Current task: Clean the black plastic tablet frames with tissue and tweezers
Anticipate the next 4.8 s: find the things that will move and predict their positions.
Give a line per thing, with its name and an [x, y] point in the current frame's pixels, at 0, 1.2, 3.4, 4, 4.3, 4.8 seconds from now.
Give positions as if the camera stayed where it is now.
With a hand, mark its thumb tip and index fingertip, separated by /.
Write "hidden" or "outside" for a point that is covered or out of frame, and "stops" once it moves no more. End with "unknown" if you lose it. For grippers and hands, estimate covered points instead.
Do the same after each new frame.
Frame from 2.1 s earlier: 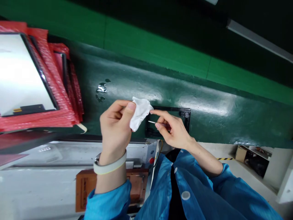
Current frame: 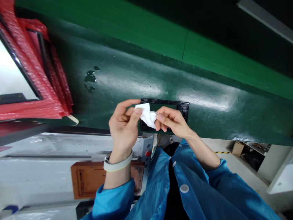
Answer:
white tissue: [146, 115] [153, 113] [204, 131] [226, 116] [225, 106] [224, 100]
metal tweezers: [157, 114] hidden hidden [230, 119] [228, 108] hidden
black plastic tablet frame: [164, 116] [164, 116] [164, 116] [164, 116] [164, 116] [212, 105]
left hand: [143, 108]/[139, 102] [156, 123]/[150, 105] unknown
right hand: [155, 116]/[155, 121] [157, 118]/[150, 100] [206, 132]/[199, 124] [228, 117]/[226, 116] [228, 106]/[223, 106] [228, 99]/[223, 103]

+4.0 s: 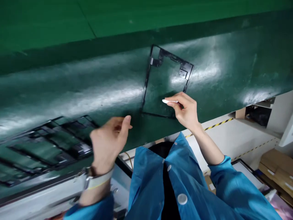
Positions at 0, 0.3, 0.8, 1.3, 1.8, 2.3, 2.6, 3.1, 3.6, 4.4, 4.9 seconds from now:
white tissue: [165, 101] [160, 83] [153, 74] [157, 71] [156, 69] [152, 74] [153, 69] [146, 80] [142, 94] [137, 103] [136, 99]
metal tweezers: [174, 101] [168, 84] hidden hidden hidden hidden hidden hidden hidden hidden hidden
black plastic tablet frame: [167, 82] [167, 82] [167, 81] [169, 82] [169, 83] [168, 81] [166, 81] [161, 82] [161, 79] [158, 80] [152, 79]
left hand: [132, 114]/[131, 119] [144, 83]/[138, 56] [155, 71]/[150, 59] [149, 99]/[151, 82] [147, 99]/[151, 81] [150, 99]/[150, 80] [142, 114]/[137, 103] [138, 113]/[137, 107] [139, 112]/[138, 107] [138, 113]/[128, 98] [142, 113]/[138, 90]
right hand: [168, 100]/[164, 100] [164, 82]/[159, 84] [157, 70]/[157, 79] [164, 64]/[156, 73] [164, 64]/[156, 71] [162, 70]/[154, 76] [165, 66]/[155, 72] [150, 84]/[147, 87] [150, 87]/[145, 90] [142, 102]/[140, 106] [138, 101]/[138, 105]

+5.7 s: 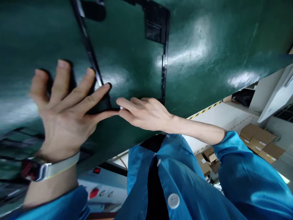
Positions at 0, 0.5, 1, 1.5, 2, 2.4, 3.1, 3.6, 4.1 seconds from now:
white tissue: [121, 108] [158, 107] [158, 74] [170, 58] [159, 30] outside [109, 29] stops
black plastic tablet frame: [126, 54] [124, 51] [122, 56] [151, 75] [176, 91] [158, 62] stops
left hand: [115, 111]/[108, 87] [115, 114]/[103, 88] [118, 114]/[107, 90] [143, 123]/[146, 105] [141, 107]/[133, 78] [128, 85]/[87, 13] [131, 86]/[103, 23] [131, 87]/[103, 23] [132, 88]/[104, 21]
right hand: [122, 109]/[127, 112] [160, 109]/[163, 113] [170, 76]/[157, 75] [178, 57]/[168, 61] [169, 30]/[159, 37] outside/[134, 4] [116, 21]/[119, 41] [116, 22]/[120, 42] [118, 25]/[116, 41]

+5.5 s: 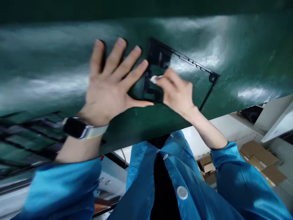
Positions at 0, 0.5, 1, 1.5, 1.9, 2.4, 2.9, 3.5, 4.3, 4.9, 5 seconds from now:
white tissue: [154, 79] [102, 120] [51, 136] [137, 97] [26, 65] [22, 55] [1, 39] outside outside [2, 10] [11, 7]
black plastic tablet frame: hidden outside hidden [19, 54] [38, 62] [44, 59] [54, 61] outside [20, 66] [20, 71] [22, 73]
left hand: [153, 107]/[147, 62] [41, 141]/[3, 140] outside [113, 118]/[110, 107] [101, 123]/[41, 106] [98, 124]/[48, 107] [99, 125]/[54, 108] [72, 109]/outside [62, 97]/outside [66, 96]/outside [63, 95]/outside
right hand: [160, 83]/[155, 86] [113, 118]/[101, 124] [59, 129]/[58, 134] [137, 98]/[138, 99] [29, 61]/[34, 67] [29, 52]/[36, 61] [9, 33]/[25, 49] [7, 54]/[23, 64] outside [25, 9]/[30, 17] [28, 3]/[36, 13]

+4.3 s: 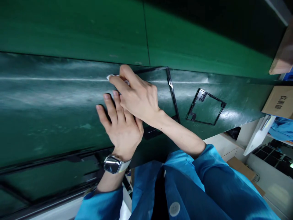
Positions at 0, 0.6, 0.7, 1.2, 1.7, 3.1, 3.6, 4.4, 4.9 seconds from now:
white tissue: [110, 77] [137, 72] [143, 72] [165, 74] [169, 106] [168, 129] [157, 134] [143, 131] [128, 120]
black plastic tablet frame: [149, 101] [147, 103] [147, 104] [152, 103] [150, 97] [143, 104] [143, 104] [143, 106] [142, 108]
left hand: [140, 116]/[121, 94] [140, 115]/[123, 94] [140, 114]/[122, 93] [143, 103]/[125, 75] [143, 98]/[115, 66] [142, 142]/[136, 134] [143, 143]/[136, 134] [139, 144]/[135, 134] [143, 142]/[125, 123]
right hand: [115, 84]/[109, 84] [152, 75]/[143, 74] [156, 73]/[148, 73] [168, 65]/[164, 73] [174, 101]/[167, 104] [173, 128]/[169, 130] [161, 133]/[157, 134] [149, 129]/[143, 130] [132, 121]/[130, 122]

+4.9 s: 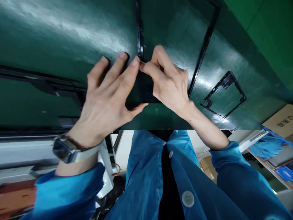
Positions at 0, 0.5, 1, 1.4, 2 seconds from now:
white tissue: [141, 64] [145, 102] [145, 100] [151, 103] [152, 103]
black plastic tablet frame: [173, 46] [172, 48] [170, 55] [169, 55] [170, 59]
left hand: [148, 105]/[138, 64] [152, 109]/[147, 70] [148, 104]/[146, 70] [148, 105]/[147, 71] [146, 110]/[146, 73]
right hand: [148, 65]/[141, 71] [148, 105]/[152, 108] [147, 100]/[149, 102] [155, 104]/[155, 105] [156, 106]/[152, 104]

